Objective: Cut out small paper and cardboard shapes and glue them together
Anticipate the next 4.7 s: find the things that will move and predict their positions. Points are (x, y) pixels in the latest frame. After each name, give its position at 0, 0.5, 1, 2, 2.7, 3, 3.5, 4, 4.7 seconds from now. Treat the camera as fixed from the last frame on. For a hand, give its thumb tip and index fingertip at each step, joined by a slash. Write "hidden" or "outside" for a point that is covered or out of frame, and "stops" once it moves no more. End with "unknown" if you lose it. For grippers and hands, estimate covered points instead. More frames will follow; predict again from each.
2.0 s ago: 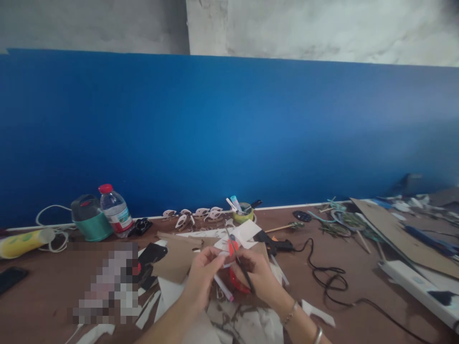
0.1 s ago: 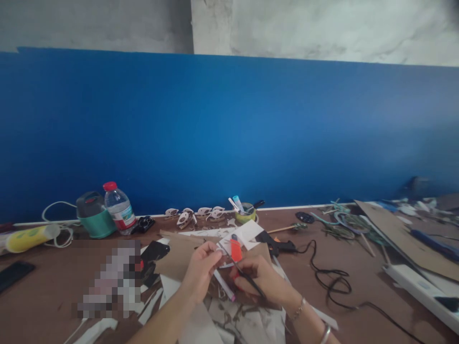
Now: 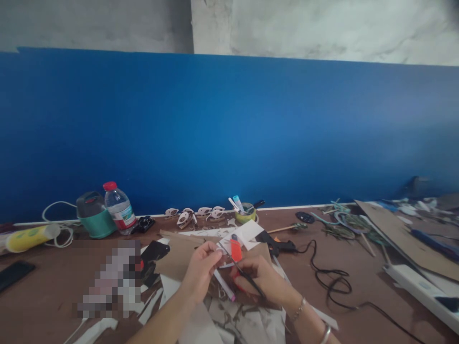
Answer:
black-handled scissors: (238, 268) (238, 267) (238, 268) (238, 267) (238, 261) (244, 258) (241, 256) (234, 262) (235, 261)
small paper cutout: (219, 249) (219, 249) (219, 249) (220, 249) (225, 255) (229, 255) (232, 258) (219, 248) (221, 247)
left hand: (225, 250)/(218, 256) (225, 249)/(218, 255) (223, 249)/(217, 254) (227, 252)/(218, 257) (229, 254)/(225, 264) (231, 253)/(231, 265) (233, 257)/(228, 264) (221, 247)/(216, 254) (225, 247)/(221, 256)
right hand: (231, 282)/(233, 285) (237, 280)/(239, 287) (233, 281)/(235, 286) (240, 282)/(241, 289) (238, 273)/(231, 261) (237, 263)/(234, 261) (230, 264)/(236, 268) (237, 273)/(230, 266) (242, 273)/(232, 263)

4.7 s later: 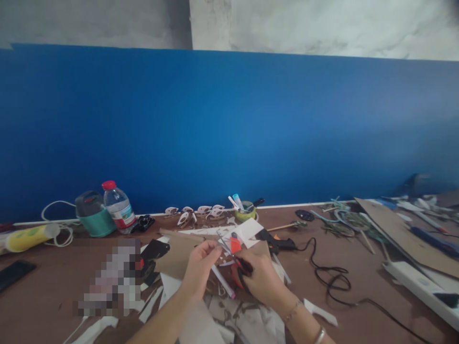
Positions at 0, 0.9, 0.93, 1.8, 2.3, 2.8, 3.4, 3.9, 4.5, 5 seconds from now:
black-handled scissors: (235, 259) (236, 260) (236, 260) (241, 255) (243, 252) (238, 259) stops
small paper cutout: (221, 246) (221, 247) (221, 247) (230, 254) (233, 258) (224, 250) stops
left hand: (225, 246)/(221, 254) (224, 247)/(221, 254) (224, 247)/(221, 254) (232, 253)/(227, 262) (235, 258)/(232, 260) (227, 250)/(222, 256) (230, 252)/(228, 256) stops
right hand: (242, 271)/(232, 261) (247, 271)/(234, 261) (248, 271)/(235, 261) (230, 260)/(235, 266) (232, 258)/(239, 264) (236, 268)/(231, 263) (246, 272)/(233, 259) (246, 272)/(232, 259) (247, 272)/(234, 267) (251, 273)/(235, 266)

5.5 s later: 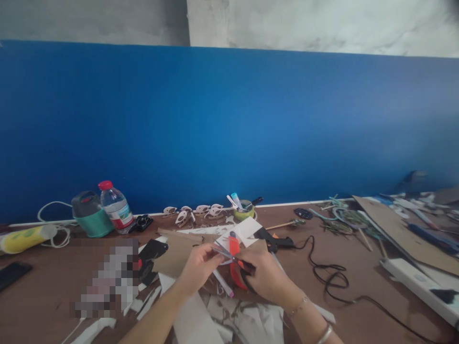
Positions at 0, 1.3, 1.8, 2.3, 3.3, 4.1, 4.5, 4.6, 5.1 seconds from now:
black-handled scissors: (236, 260) (236, 260) (238, 258) (242, 252) (243, 251) (240, 253) (234, 259) stops
small paper cutout: (221, 251) (219, 252) (225, 250) (229, 255) (230, 253) (231, 256) (223, 248) stops
right hand: (249, 271)/(237, 271) (255, 271)/(241, 268) (229, 262)/(228, 259) (230, 259)/(237, 263) (231, 257)/(236, 261) (233, 260)/(236, 262) (236, 269)/(230, 267) (236, 270)/(229, 267) (240, 272)/(228, 265)

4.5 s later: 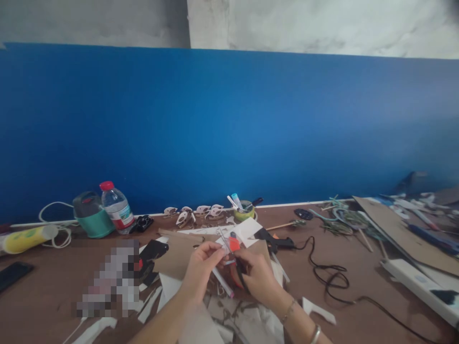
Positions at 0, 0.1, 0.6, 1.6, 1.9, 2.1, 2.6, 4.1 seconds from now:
small paper cutout: (224, 248) (224, 248) (223, 248) (223, 248) (225, 247) (229, 252) (230, 255) (227, 260)
left hand: (227, 249)/(223, 252) (227, 250)/(223, 252) (228, 250)/(223, 252) (226, 249)/(222, 251) (227, 249)/(222, 247) (230, 252)/(227, 251) (228, 250)/(228, 253) (228, 259)/(225, 266)
right hand: (236, 269)/(230, 267) (237, 270)/(230, 267) (241, 272)/(228, 265) (239, 271)/(229, 269) (231, 261)/(228, 256) (232, 259)/(230, 251) (235, 262)/(233, 263) (247, 272)/(231, 262)

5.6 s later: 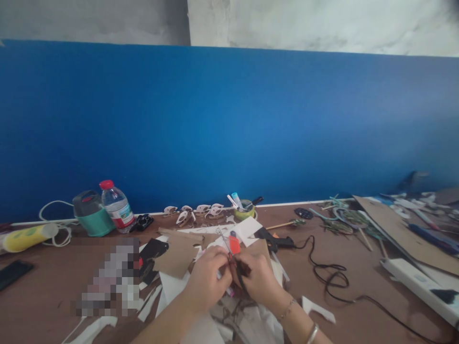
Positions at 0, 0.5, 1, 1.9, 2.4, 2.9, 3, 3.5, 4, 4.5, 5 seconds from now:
black-handled scissors: (233, 257) (252, 250) (254, 250) (238, 258) (238, 257) (238, 257) (238, 257) (238, 257) (239, 257) (234, 256) (234, 257)
small paper cutout: (229, 257) (222, 252) (222, 251) (229, 257) hidden hidden hidden hidden hidden (227, 258) (227, 258)
left hand: (226, 268)/(231, 277) (221, 257)/(221, 267) (221, 253)/(222, 263) (226, 264)/(228, 274) (226, 267)/(228, 275) (225, 267)/(229, 273) (226, 266)/(228, 273) (226, 268)/(228, 272) (226, 263)/(231, 271) (224, 261)/(228, 266) (223, 265)/(229, 264)
right hand: (235, 269)/(234, 274) (246, 253)/(244, 256) (252, 253)/(250, 259) (232, 264)/(232, 269) (231, 267)/(231, 267) (230, 264)/(234, 266) (230, 264)/(235, 267) (233, 268)/(231, 267) (234, 267)/(233, 268) (236, 267)/(230, 263) (235, 267)/(230, 267)

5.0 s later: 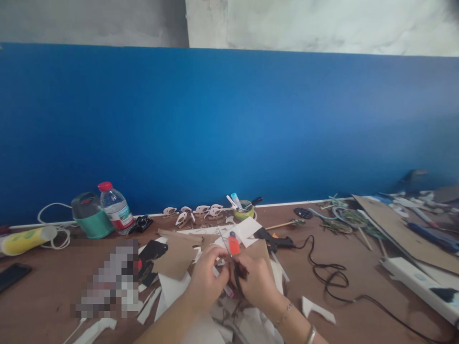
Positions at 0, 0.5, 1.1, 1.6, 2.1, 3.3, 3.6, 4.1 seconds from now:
black-handled scissors: (234, 258) (244, 252) (242, 254) (241, 254) (239, 257) (238, 261) (235, 259) (240, 257)
left hand: (223, 266)/(229, 265) (221, 261)/(225, 261) (227, 279)/(227, 278) (221, 279)/(227, 277) (225, 258)/(224, 254) (226, 260)/(223, 272) (226, 263)/(227, 277) (223, 264)/(222, 274)
right hand: (235, 268)/(230, 268) (241, 254)/(238, 258) (238, 254)/(235, 256) (238, 256)/(235, 258) (231, 264)/(230, 266) (233, 267)/(228, 265) (233, 267)/(232, 271) (232, 265)/(234, 268)

